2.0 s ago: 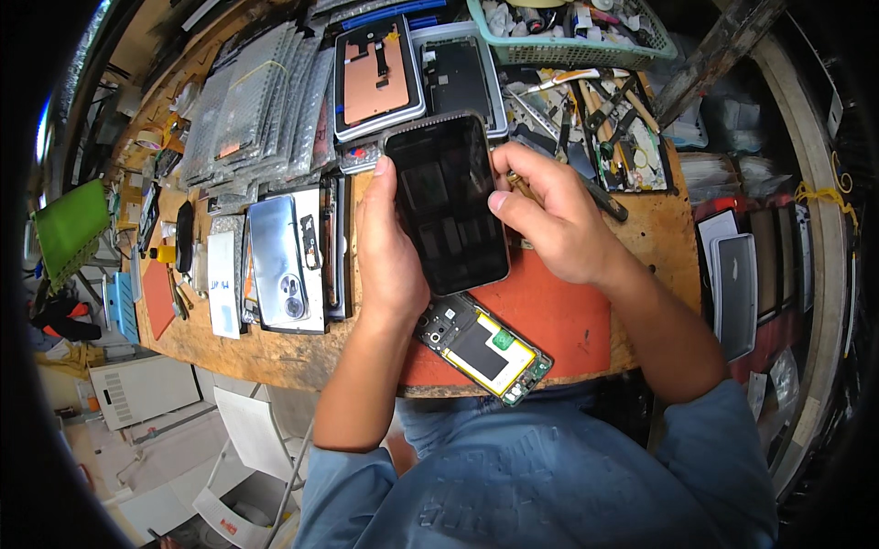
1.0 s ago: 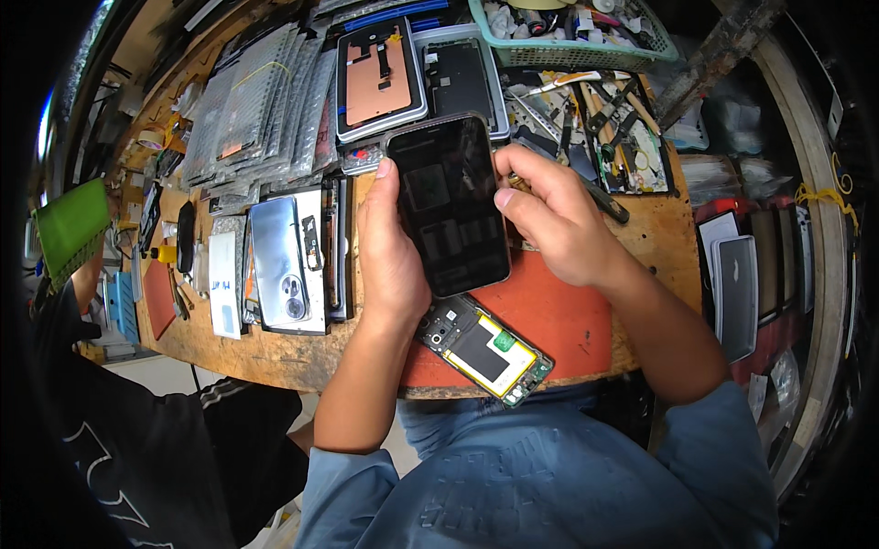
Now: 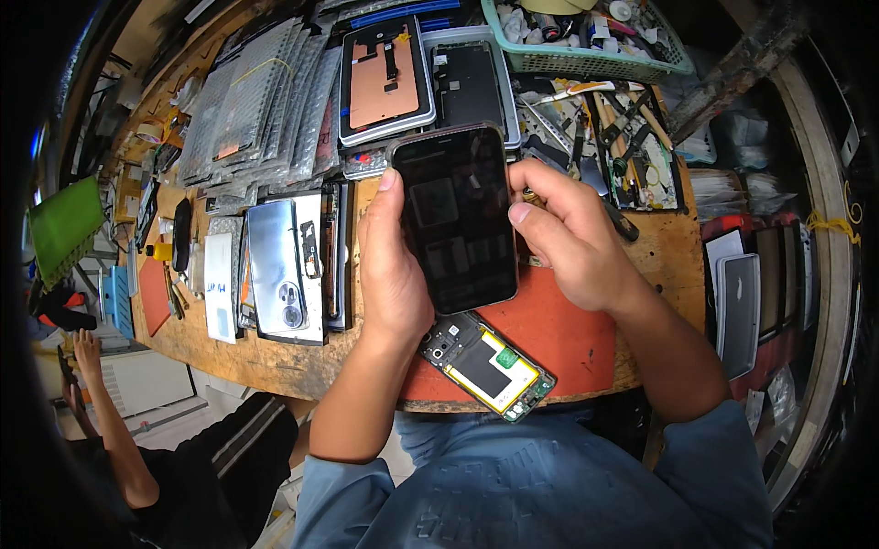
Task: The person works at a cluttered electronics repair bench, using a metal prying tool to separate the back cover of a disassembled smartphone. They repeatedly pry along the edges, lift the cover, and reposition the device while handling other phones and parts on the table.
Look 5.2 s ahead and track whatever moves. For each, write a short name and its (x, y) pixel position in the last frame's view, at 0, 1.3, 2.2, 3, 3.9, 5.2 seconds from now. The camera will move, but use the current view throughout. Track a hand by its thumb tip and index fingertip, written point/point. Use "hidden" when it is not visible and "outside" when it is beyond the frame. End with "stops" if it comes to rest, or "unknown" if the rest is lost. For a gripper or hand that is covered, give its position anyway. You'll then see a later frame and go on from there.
black smartphone in clear case: (457, 218) (494, 203) (466, 215) stops
small brass metal tool: hidden hidden hidden hidden (535, 201) (548, 220)
left hand: (379, 168)/(452, 155) (414, 155)/(493, 173) (385, 171)/(447, 151) (379, 168)/(456, 153) (380, 170)/(446, 149) (381, 168)/(455, 158)
right hand: (513, 211)/(505, 215) (547, 172)/(520, 173) (520, 196)/(494, 202) (519, 195)/(493, 202) (509, 214)/(484, 200) (504, 240)/(488, 200)

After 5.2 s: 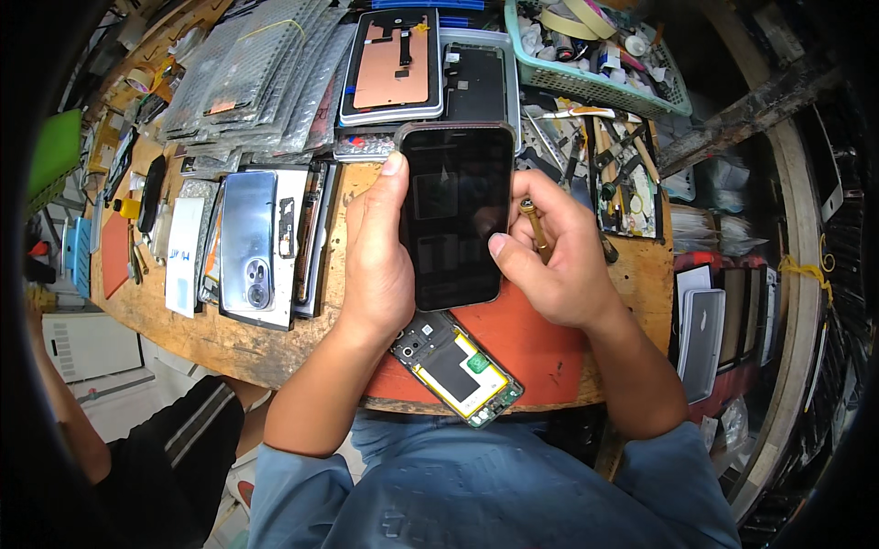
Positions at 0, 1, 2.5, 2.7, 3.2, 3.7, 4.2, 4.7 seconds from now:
black smartphone in clear case: (455, 215) (454, 216) (451, 216) (452, 215) (451, 214) (451, 214) (473, 208) (484, 199)
left hand: (385, 151)/(459, 154) (385, 152)/(458, 153) (378, 153)/(453, 149) (378, 153)/(451, 150) (382, 151)/(444, 145) (381, 147)/(449, 146) (409, 148)/(464, 158) (424, 141)/(493, 158)
right hand: (492, 244)/(482, 202) (491, 243)/(482, 200) (483, 233)/(480, 204) (488, 225)/(481, 205) (504, 190)/(485, 207) (504, 192)/(490, 207) (524, 188)/(494, 183) (537, 177)/(508, 174)

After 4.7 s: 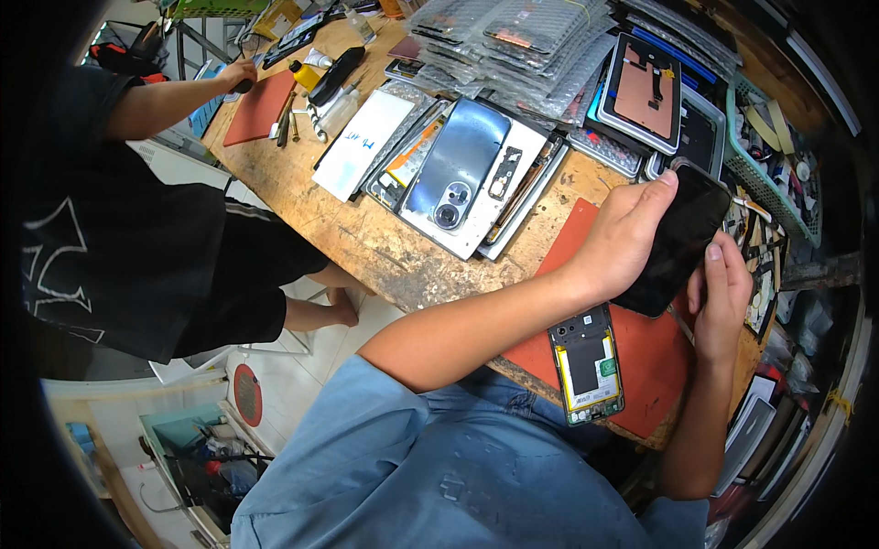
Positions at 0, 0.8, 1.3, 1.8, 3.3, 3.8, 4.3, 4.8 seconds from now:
black smartphone in clear case: (673, 237) (670, 239) (670, 239) (677, 249) (691, 255) stops
left hand: (668, 171)/(697, 210) (666, 174)/(695, 210) (663, 172)/(692, 210) (604, 122)/(622, 130) (480, 293)/(486, 290) (479, 292)/(484, 288) (478, 287)/(482, 285) (477, 282)/(482, 281)

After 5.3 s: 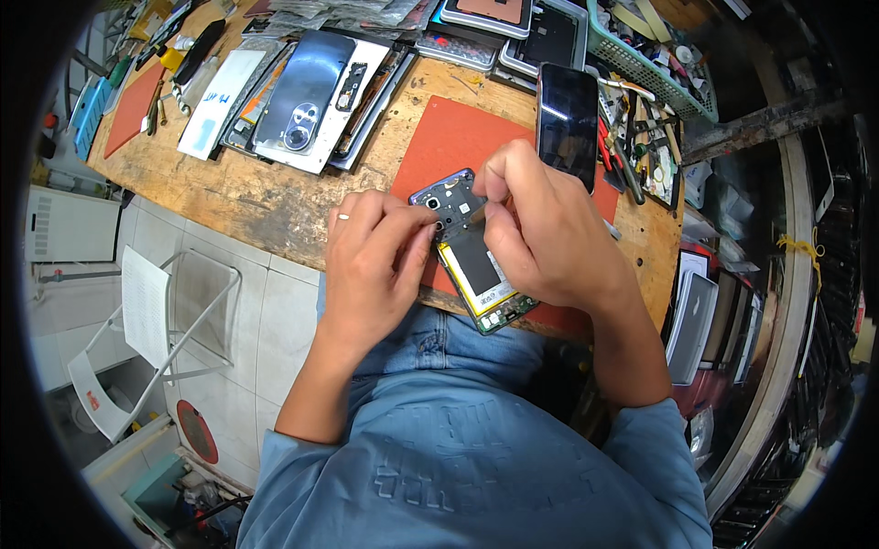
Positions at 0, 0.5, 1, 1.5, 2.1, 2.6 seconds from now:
small brass metal tool: (478, 214) (479, 194) (468, 194) (456, 195) (466, 192) (441, 193)
left hand: (426, 232)/(426, 216) (395, 197)/(384, 210) (398, 197)/(385, 198) (398, 194)/(387, 206) (416, 211)/(413, 199) (399, 202)/(390, 205)
right hand: (504, 214)/(498, 186) (472, 185)/(492, 181) (458, 187)/(472, 182) (476, 199)/(461, 172) (484, 200)/(484, 168) (448, 177)/(467, 164)

